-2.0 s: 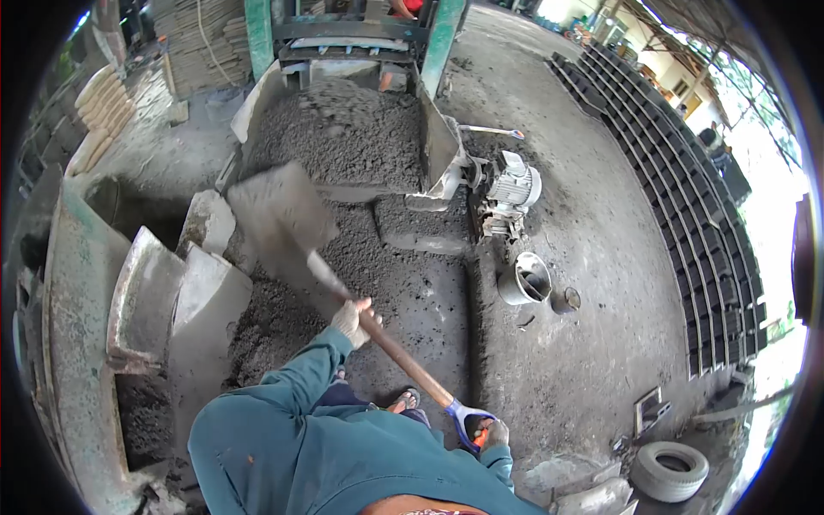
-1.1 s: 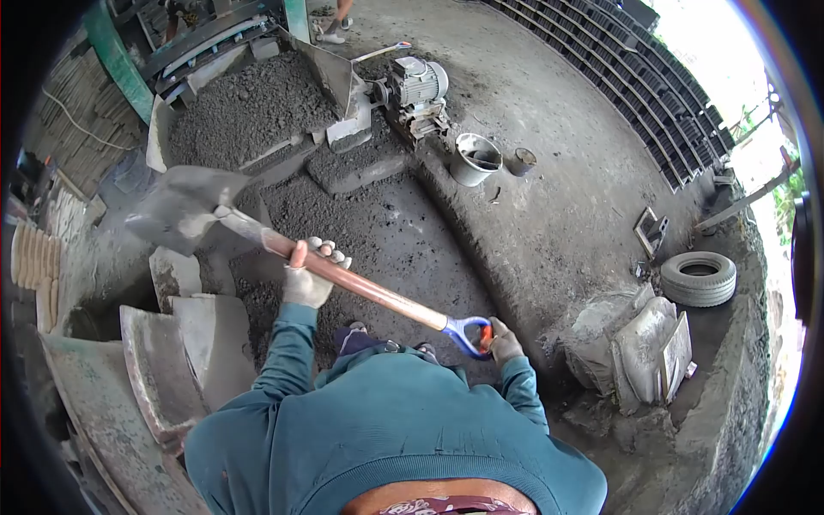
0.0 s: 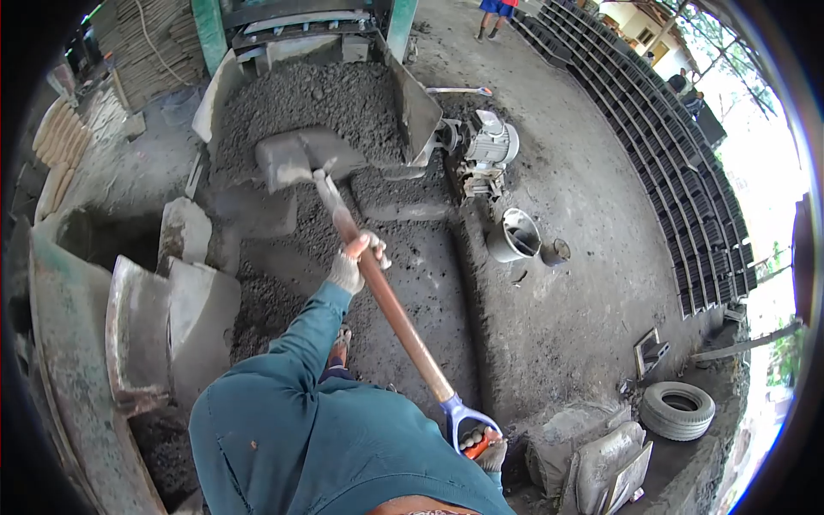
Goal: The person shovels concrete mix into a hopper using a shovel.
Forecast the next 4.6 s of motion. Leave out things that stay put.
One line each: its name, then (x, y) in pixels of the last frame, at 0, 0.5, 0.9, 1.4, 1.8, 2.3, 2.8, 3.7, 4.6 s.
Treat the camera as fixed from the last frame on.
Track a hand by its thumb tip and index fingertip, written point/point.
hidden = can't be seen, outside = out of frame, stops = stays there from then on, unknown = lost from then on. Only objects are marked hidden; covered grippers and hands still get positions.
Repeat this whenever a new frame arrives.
shovel with wooden shaft and blue-orange D-handle: (357, 246) (358, 237) (370, 242) (370, 247) (370, 266) (363, 248) (340, 202) (419, 186) (410, 184)
left hand: (364, 236)/(373, 244) (368, 234)/(374, 249) (385, 236)/(379, 257) outside/(610, 475) outside (477, 328)/(468, 278) (368, 209)/(361, 208) (454, 196)/(443, 193) (441, 204)/(434, 206)
right hand: (491, 430)/(483, 433) (499, 419)/(489, 426) (506, 410)/(496, 416) (509, 413)/(501, 411) (486, 421)/(476, 426) (499, 424)/(491, 425) (497, 399)/(484, 405) (543, 394)/(538, 401) (542, 386)/(534, 389)

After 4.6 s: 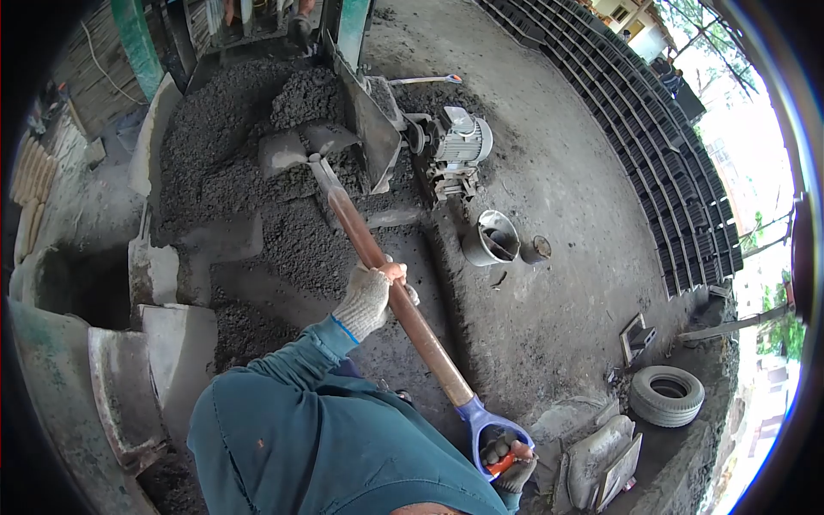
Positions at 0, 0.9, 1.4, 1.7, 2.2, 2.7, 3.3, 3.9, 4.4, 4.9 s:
shovel with wooden shaft and blue-orange D-handle: (363, 242) (399, 309) (397, 314) (322, 203) (365, 284) (208, 167) (350, 373) (404, 297) (397, 259) (380, 288)
left hand: (401, 265)/(393, 266) (417, 319)/(413, 327) (417, 317)/(411, 322) (330, 178)/(329, 189) (341, 273)/(420, 284) (224, 135)/(250, 135) (357, 358)/(360, 363) (411, 311)/(406, 314) (403, 274)/(399, 277) (386, 306)/(381, 307)
right hand: (518, 445)/(510, 447) (515, 454)/(506, 450) (535, 490)/(532, 484) (464, 428)/(466, 421) unknown

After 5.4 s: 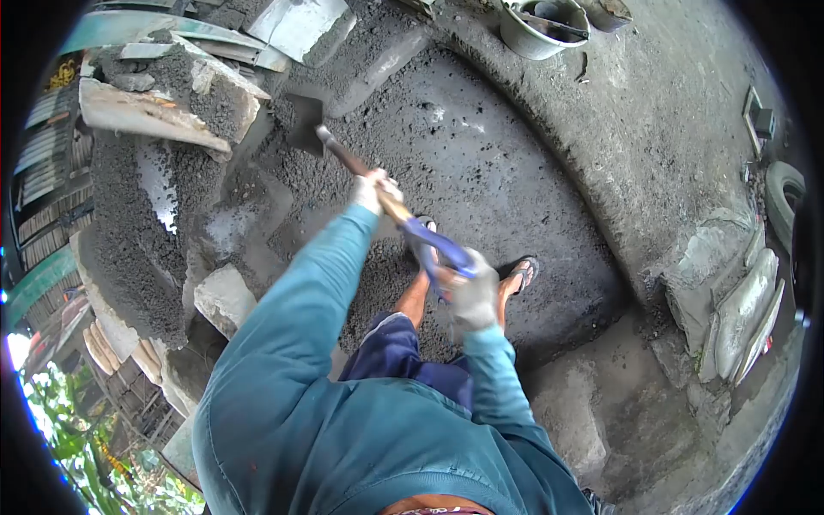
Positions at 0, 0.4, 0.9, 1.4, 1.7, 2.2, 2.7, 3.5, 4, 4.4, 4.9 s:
shovel with wooden shaft and blue-orange D-handle: (362, 174) (521, 297) (421, 238) (368, 197) (384, 209) (469, 277) (493, 352) (391, 289) (318, 245) (375, 248) (474, 321)
left hand: (389, 175)/(388, 179) (550, 313)/(545, 313) (442, 236)/(445, 246) (390, 204)/(392, 215) (405, 226)/(414, 239) (486, 271)/(482, 271) (534, 368)/(534, 372) (418, 298)/(422, 308) (331, 262)/(339, 275) (388, 277)/(398, 287) (489, 311)/(486, 312)
right hand: (447, 268)/(455, 257) (596, 407)/(600, 401) (474, 285)/(474, 285) (416, 233)/(418, 230) (452, 276)/(456, 269) (553, 364)/(553, 361) (608, 398)/(607, 393) (449, 371)/(453, 366) (350, 304)/(352, 303) (440, 310)/(441, 303) (555, 393)/(557, 394)

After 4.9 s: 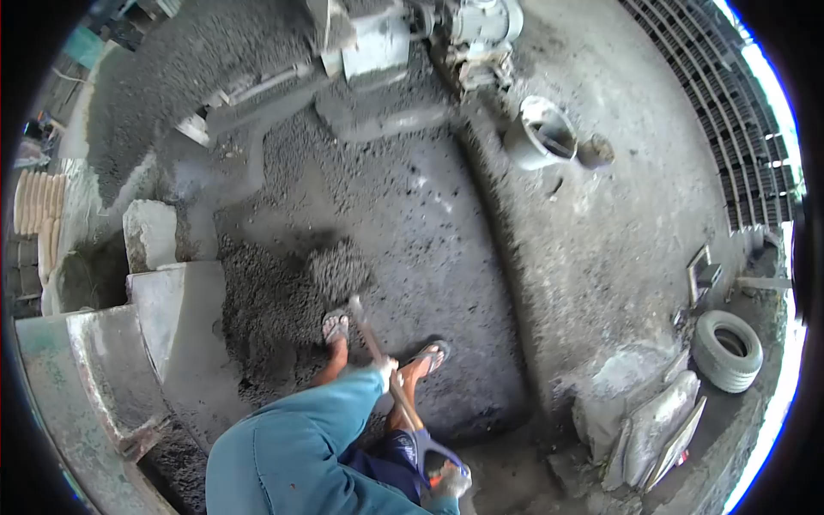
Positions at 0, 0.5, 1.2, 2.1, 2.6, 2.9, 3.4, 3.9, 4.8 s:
shovel with wooden shaft and blue-orange D-handle: (380, 362) (308, 326) (247, 471) (307, 478) outside outside (476, 450) (405, 469) hidden
left hand: (396, 361)/(392, 361) (340, 354)/(342, 361) (255, 409)/(263, 418) (307, 434)/(315, 430) outside outside (568, 479)/(563, 469) (510, 485)/(507, 476) outside
right hand: (448, 459)/(450, 461) (489, 430)/(485, 431) (258, 505)/(209, 472) (380, 502)/(348, 507) outside (392, 504)/(391, 503) (488, 440)/(490, 437) (416, 467)/(413, 464) (42, 351)/(46, 355)

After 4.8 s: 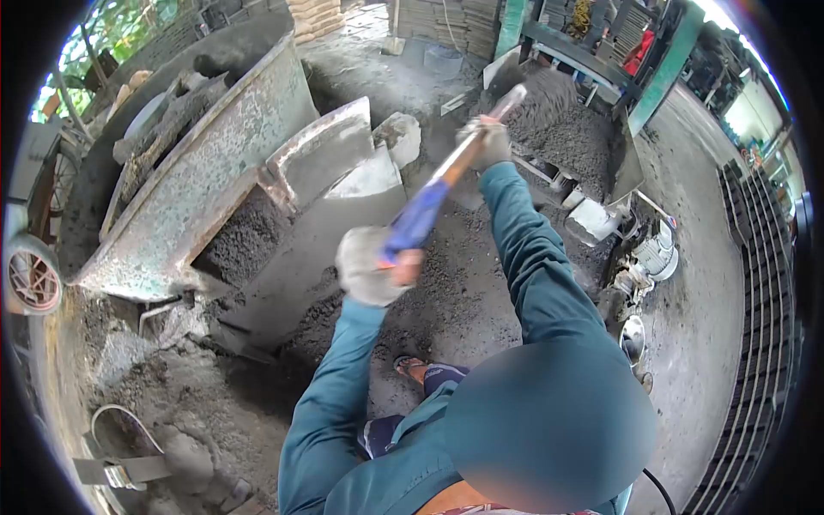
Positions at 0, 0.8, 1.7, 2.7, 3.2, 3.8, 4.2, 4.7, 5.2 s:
shovel with wooden shaft and blue-orange D-handle: (479, 136) (368, 424) (348, 423) (400, 319) (383, 421) (414, 427) (466, 341) (585, 247) (575, 157)
left hand: (412, 259)/(393, 252) outside (396, 504)/(407, 500) (264, 452)/(267, 439) (313, 447)/(340, 444) (397, 394)/(400, 396) (483, 341)/(479, 341) (586, 226)/(598, 255) (571, 141)/(584, 160)
right hand: (482, 122)/(478, 125) (369, 439)/(372, 439) (352, 433)/(355, 432) (385, 309)/(386, 309) (372, 406)/(363, 421) (593, 392)/(595, 367) (591, 438)/(593, 431) (586, 447)/(583, 449) (594, 337)/(590, 340)

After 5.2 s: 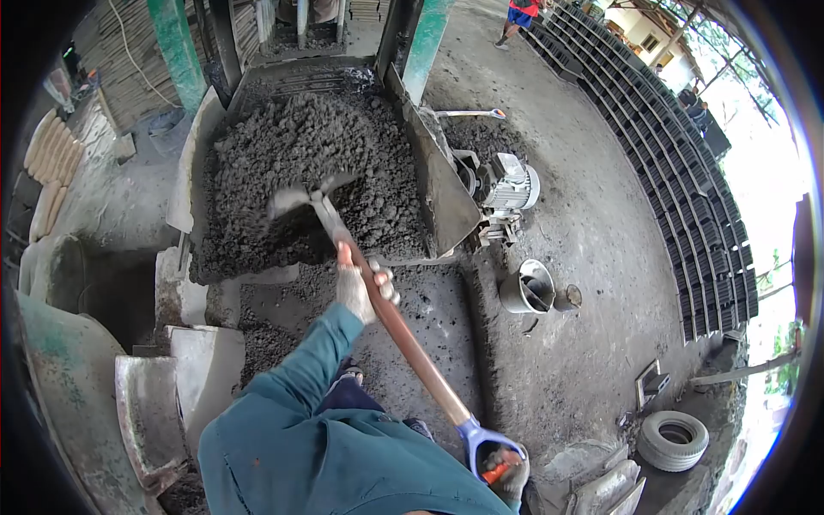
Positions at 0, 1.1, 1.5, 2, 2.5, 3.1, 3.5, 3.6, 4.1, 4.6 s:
shovel with wooden shaft and blue-orange D-handle: (357, 260) (457, 395) (395, 261) (493, 345) (430, 457) (342, 224) (359, 419) (357, 470) outside outside
left hand: (335, 244)/(372, 267) (489, 406)/(481, 413) (400, 225)/(395, 234) (474, 276)/(504, 309) (398, 399)/(492, 390) (334, 180)/(337, 196) (374, 419)/(381, 424) (346, 446)/(355, 451) outside outside
right hand: (508, 453)/(506, 451) outside (485, 449)/(487, 444) (653, 498)/(665, 483) unknown

